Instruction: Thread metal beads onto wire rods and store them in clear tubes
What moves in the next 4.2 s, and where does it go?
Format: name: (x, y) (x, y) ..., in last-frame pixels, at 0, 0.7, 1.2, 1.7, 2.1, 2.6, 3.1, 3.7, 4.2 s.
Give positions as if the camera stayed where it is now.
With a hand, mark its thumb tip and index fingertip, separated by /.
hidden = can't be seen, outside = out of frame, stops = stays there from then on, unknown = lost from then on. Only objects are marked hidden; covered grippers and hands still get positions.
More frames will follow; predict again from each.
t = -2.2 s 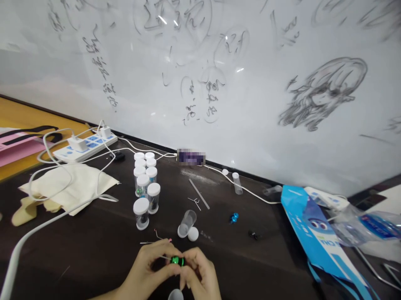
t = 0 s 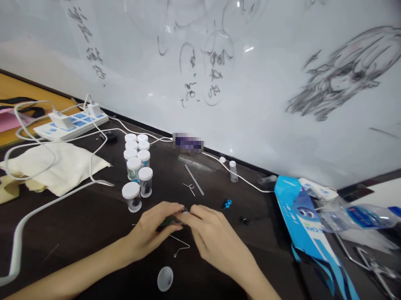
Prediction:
green metal bead assembly on wire: hidden hidden (161, 216) (161, 219) (165, 216) (145, 203) (149, 196) stops
clear plastic tube: (175, 218) (162, 212) (167, 212) (168, 215) (168, 214) (147, 199) (149, 192) stops
white tube cap: hidden (184, 218) (182, 205) (181, 209) (177, 213) (148, 189) (149, 181) (147, 177) (147, 177)
white-capped tube with blue and black parts: (132, 197) (132, 197) (132, 197) (132, 197) (132, 197) (133, 197) (137, 184) stops
left hand: (177, 224)/(183, 207) (170, 209)/(177, 200) (177, 216)/(176, 202) (178, 219)/(179, 203) (175, 222)/(177, 203) (133, 210)/(126, 197) (137, 195)/(133, 193) (133, 194)/(125, 184) (154, 231)/(152, 228)
right hand: (194, 225)/(176, 217) (183, 221)/(183, 210) (186, 209)/(180, 199) (185, 214)/(176, 203) (179, 216)/(172, 198) (152, 194)/(151, 177) (148, 199)/(149, 181) (166, 199)/(163, 184) (224, 206)/(222, 198)

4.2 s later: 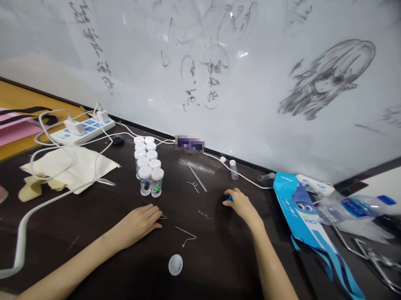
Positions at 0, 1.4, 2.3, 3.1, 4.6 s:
bent wire rod with red tip: (164, 217) (170, 202) (186, 206) (184, 207) hidden
blue metal bead: (229, 198) (183, 218) stops
small silver metal tool: (191, 183) (188, 185) (200, 197) (195, 200) (174, 246)
small translucent plastic cup: (175, 264) (175, 264) (175, 264) (175, 264) (167, 247)
left hand: (164, 223)/(161, 221) (168, 208)/(171, 207) (186, 211)/(187, 213) (185, 216)/(187, 214) (164, 255)/(170, 242)
right hand: (227, 201)/(224, 194) (188, 185)/(189, 182) (203, 198)/(201, 201) (200, 199)/(199, 205) (192, 254)/(182, 251)

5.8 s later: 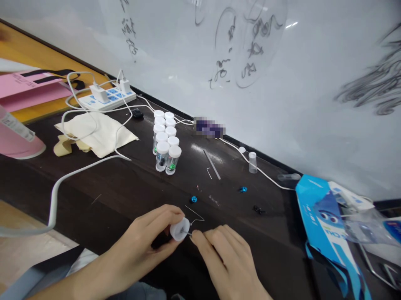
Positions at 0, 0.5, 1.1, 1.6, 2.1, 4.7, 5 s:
bent wire rod with red tip: hidden hidden hidden hidden hidden (219, 172) (207, 168)
blue metal bead: (194, 199) (194, 199) (194, 199) (194, 199) (194, 199) (213, 185) (213, 180)
small silver metal tool: (188, 233) (186, 236) (185, 238) (188, 226) (213, 212) hidden hidden
small translucent plastic cup: (180, 229) (180, 228) (180, 228) (178, 223) (173, 205) (177, 203) (177, 203)
left hand: (175, 235)/(184, 226) (176, 234)/(184, 226) (176, 235)/(185, 227) (177, 230)/(182, 213) (171, 211)/(176, 198) (215, 192)/(217, 193) (220, 186)/(224, 186)
right hand: (210, 244)/(192, 236) (204, 246)/(191, 239) (206, 247)/(189, 238) (197, 226)/(191, 231) (218, 216)/(215, 220) unknown

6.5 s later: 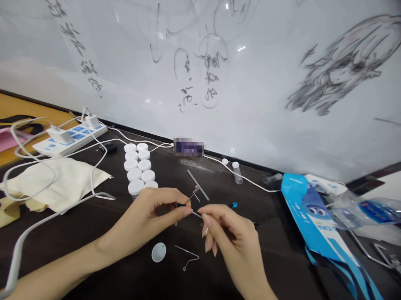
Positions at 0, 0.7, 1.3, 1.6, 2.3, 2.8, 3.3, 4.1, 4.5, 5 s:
bent wire rod with red tip: (192, 194) (190, 197) (196, 202) (200, 220) (198, 210) (200, 219) (194, 210) (188, 248) (178, 192) (175, 218)
blue metal bead: (180, 205) (178, 205) (175, 206) (175, 206) (174, 207) (174, 211) (173, 208) (170, 203) (168, 201) (162, 226)
small silver metal tool: (197, 214) (193, 212) (190, 212) (190, 222) (190, 214) (191, 216) (189, 216) (192, 226) (221, 181) hidden
left hand: (191, 207)/(189, 217) (187, 205)/(185, 219) (184, 210)/(189, 216) (184, 217)/(194, 221) (184, 212)/(189, 216) (185, 215)/(190, 218) (185, 213)/(188, 218) (184, 223)/(194, 230) (172, 204)/(180, 203) (167, 226)/(170, 230)
right hand: (206, 218)/(197, 216) (210, 222)/(197, 214) (205, 227)/(192, 212) (199, 220)/(189, 217) (200, 233)/(189, 219) (202, 229)/(188, 220) (198, 230)/(187, 220) (193, 220)/(187, 234) (223, 184)/(221, 190) (241, 171)/(240, 170)

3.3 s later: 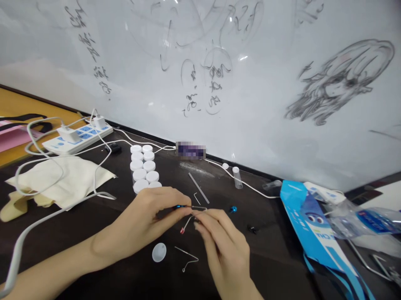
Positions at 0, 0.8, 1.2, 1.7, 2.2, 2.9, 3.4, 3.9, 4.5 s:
bent wire rod with red tip: (197, 209) (193, 243) (184, 191) (178, 218) (161, 224) (166, 222) (169, 225) (167, 226) (173, 215)
blue metal bead: (179, 207) (176, 202) (175, 199) (165, 225) (156, 231) (161, 232) (163, 229) (167, 233) (171, 234)
small silver metal tool: (192, 215) (195, 225) (222, 184) hidden hidden hidden hidden hidden hidden
clear plastic tube: (237, 178) (237, 178) (237, 178) (237, 177) (212, 176) (185, 194) stops
left hand: (189, 211)/(192, 216) (189, 220)/(198, 227) (179, 201)/(186, 202) (170, 225)/(173, 229) (159, 233)/(163, 234) (166, 229)/(169, 233) (168, 232)/(170, 233) (171, 236)/(176, 234) (173, 237)/(177, 235)
right hand: (200, 228)/(191, 218) (197, 219)/(190, 232) (224, 187)/(222, 193) (241, 176)/(240, 174) (230, 172)/(226, 175) (196, 188)/(193, 191) (199, 181)/(192, 174) (267, 218)/(259, 213) (258, 230)/(257, 229)

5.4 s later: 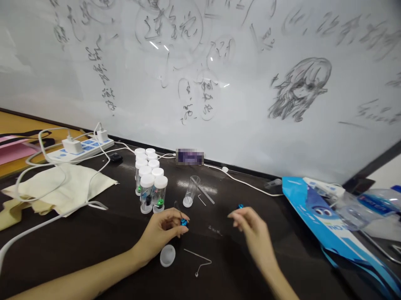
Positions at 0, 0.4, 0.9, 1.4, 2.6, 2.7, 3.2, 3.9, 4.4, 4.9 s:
bent wire rod with red tip: (178, 211) (171, 215) (171, 215) (170, 219) (170, 218) (170, 219) (169, 214) stops
black metal knob: hidden (195, 208) (196, 208) (197, 209) (195, 208) (195, 207) (193, 201) stops
left hand: (188, 229)/(188, 223) (191, 226)/(188, 219) (190, 226)/(186, 220) (190, 233)/(187, 223) (190, 230)/(186, 222) (190, 231)/(187, 222) (188, 224)/(184, 217) stops
right hand: (238, 213)/(235, 216) (196, 216)/(189, 209) (196, 227)/(188, 213) (193, 232)/(195, 225) (194, 226)/(195, 225) (196, 224)/(195, 225) (208, 216)/(193, 218) (211, 215)/(191, 217) stops

